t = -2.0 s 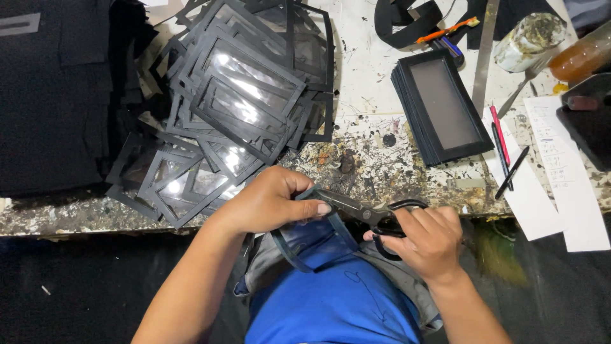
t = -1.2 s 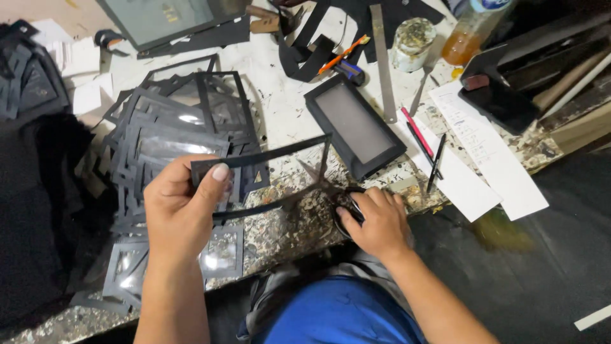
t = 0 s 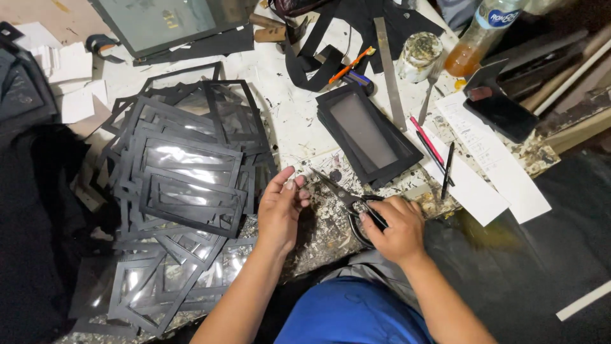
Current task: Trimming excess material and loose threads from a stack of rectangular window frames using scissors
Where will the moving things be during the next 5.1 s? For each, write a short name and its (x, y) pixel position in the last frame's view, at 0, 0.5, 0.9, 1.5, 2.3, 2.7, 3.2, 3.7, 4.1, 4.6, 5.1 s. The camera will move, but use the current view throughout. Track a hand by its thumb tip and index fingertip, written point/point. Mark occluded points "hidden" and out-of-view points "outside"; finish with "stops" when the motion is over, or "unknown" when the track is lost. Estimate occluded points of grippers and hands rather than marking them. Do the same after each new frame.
black-handled metal scissors: (351, 202) (315, 190) (315, 190) (315, 190) (322, 206) (327, 208) (333, 207) stops
black-edged clear window frame: (193, 203) (193, 203) (193, 203) (193, 203) (193, 203) (193, 203) (191, 204) (259, 217) (318, 224) (302, 237) (304, 243)
left hand: (292, 183)/(292, 171) (287, 191)/(290, 179) (280, 208)/(289, 180) (289, 223)/(300, 189) (279, 198)/(276, 182) (195, 209)/(179, 194) (139, 205)/(130, 196) (251, 267)/(247, 251) (243, 256)/(251, 224) (264, 230)/(261, 204) (252, 220)/(259, 208)
right hand: (363, 215)/(369, 206) (315, 198)/(315, 188) (311, 193)/(308, 185) (335, 202)/(337, 190) (326, 216)/(337, 227) (324, 230)/(334, 227) (327, 230)/(337, 225) (290, 264)/(272, 229) (334, 212)/(338, 190) (318, 245)/(310, 232) (318, 254)/(311, 247)

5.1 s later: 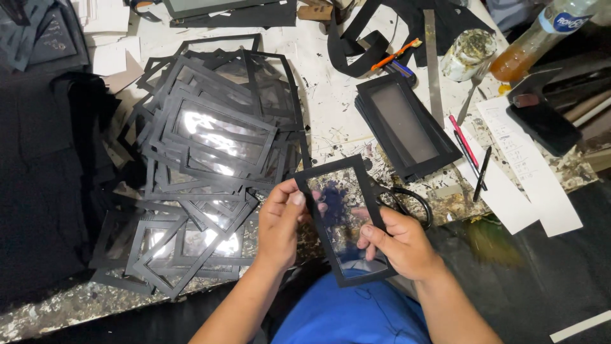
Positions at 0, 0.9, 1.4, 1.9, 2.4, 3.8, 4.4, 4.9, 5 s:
black-edged clear window frame: (345, 221) (287, 233) (284, 234) (284, 231) (288, 222) (285, 224) (286, 228) (291, 221) (294, 216)
right hand: (363, 229)/(356, 223) (304, 195)/(304, 182) (301, 191)/(303, 195) (307, 182)/(309, 178) (311, 180)/(315, 175) (321, 179)/(317, 175) stops

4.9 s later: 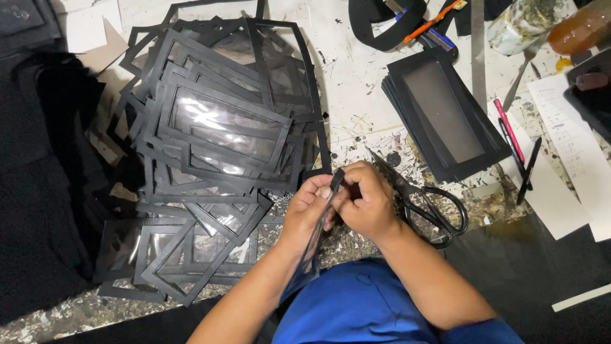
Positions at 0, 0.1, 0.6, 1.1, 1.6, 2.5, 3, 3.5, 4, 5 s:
black-edged clear window frame: (313, 234) (318, 230) (315, 231) (316, 231) (315, 231) (313, 231) (314, 231) (306, 235) (339, 222) (338, 223)
left hand: (326, 190)/(331, 182) (328, 190)/(333, 182) (324, 189)/(328, 180) (325, 190)/(327, 180) (322, 190)/(324, 180) (320, 191)/(320, 181) (321, 190)/(323, 179) (317, 190)/(318, 181) (297, 181)/(292, 178) (293, 184)/(296, 196)
right hand: (342, 184)/(345, 186) (341, 183)/(343, 184) (336, 182)/(342, 183) (340, 183)/(342, 185) (344, 182)/(345, 184) (348, 176)/(352, 180) (346, 181)/(349, 186) (351, 171)/(351, 174) (351, 209)/(332, 185) (340, 198)/(336, 205)

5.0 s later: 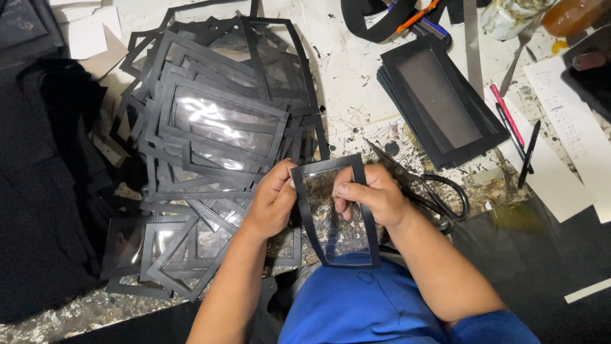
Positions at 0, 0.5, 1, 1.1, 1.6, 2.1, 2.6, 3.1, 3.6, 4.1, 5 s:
black-handled metal scissors: (412, 183) (412, 183) (412, 183) (412, 183) (412, 183) (403, 185) (384, 228) (315, 225) (324, 220) (331, 217) (401, 170)
black-edged clear window frame: (336, 212) (336, 210) (334, 213) (334, 213) (335, 202) (318, 184) (319, 185) (326, 183) (320, 182) (319, 184) (329, 207)
left hand: (291, 175)/(295, 188) (259, 161)/(280, 160) (278, 161)/(287, 169) (281, 158)/(287, 168) (290, 166)/(298, 168) (277, 168)/(267, 143) (284, 177)/(275, 153) (287, 181)/(279, 157) (289, 177)/(282, 152) (287, 175)/(280, 151) (294, 180)/(302, 161)
right hand: (338, 187)/(334, 195) (340, 184)/(337, 191) (331, 193)/(333, 196) (336, 189)/(337, 193) (365, 162)/(357, 164) (421, 208)/(437, 192) (392, 260)/(382, 256) (358, 249)/(340, 258) (365, 237)/(335, 256) (356, 252)/(339, 253) (355, 194)/(348, 202)

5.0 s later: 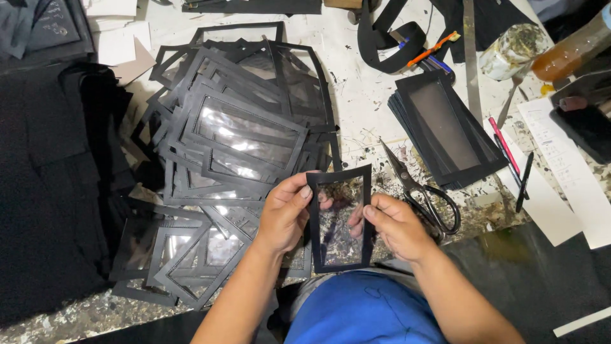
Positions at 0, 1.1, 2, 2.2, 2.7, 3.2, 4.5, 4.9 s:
black-handled metal scissors: (414, 188) (414, 188) (414, 188) (414, 188) (414, 188) (414, 188) (377, 238) (374, 232)
black-edged clear window frame: (341, 219) (350, 228) (318, 211) (328, 218) (333, 240) (331, 239) (315, 230) (317, 231)
left hand: (309, 192)/(316, 174) (315, 195)/(321, 205) (312, 218)/(326, 163) (304, 219)/(332, 165) (320, 223)/(340, 185) (317, 222)/(343, 190) (288, 211)/(313, 172) (298, 208)/(319, 180)
right hand: (366, 207)/(359, 214) (372, 204)/(364, 213) (342, 214)/(366, 187) (343, 212)/(352, 211) (345, 198)/(351, 171) (368, 184)/(363, 189) (394, 263)/(378, 260) (393, 262)/(369, 257)

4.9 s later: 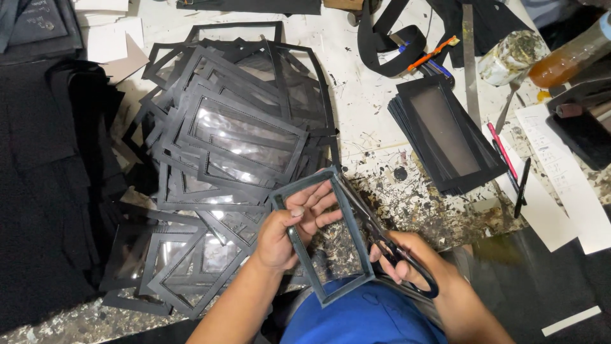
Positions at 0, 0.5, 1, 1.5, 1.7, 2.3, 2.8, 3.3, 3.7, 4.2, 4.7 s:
black-handled metal scissors: (382, 237) (378, 235) (385, 236) (386, 235) (386, 230) (391, 216) (385, 212) (380, 217) (380, 225) (383, 194) (398, 198)
black-edged clear window frame: (322, 236) (323, 229) (324, 230) (322, 233) (324, 231) (322, 224) (324, 227) (326, 233) (330, 235) (329, 233) (431, 150)
left hand: (302, 212)/(324, 183) (307, 212)/(326, 181) (307, 212)/(327, 183) (311, 219)/(337, 188) (312, 219)/(334, 181) (294, 201)/(314, 174) (299, 212)/(326, 172) (301, 215)/(331, 177) (304, 212)/(332, 181) (304, 210)/(329, 181) (314, 205)/(330, 166)
right hand: (402, 268)/(373, 262) (368, 267)/(374, 251) (396, 267)/(370, 256) (393, 267)/(373, 254) (379, 268)/(380, 242) (385, 235)/(414, 221) (379, 230)/(406, 212) (367, 244)/(391, 222) (373, 260)/(376, 225) (391, 217)/(397, 196) (481, 178)/(478, 165)

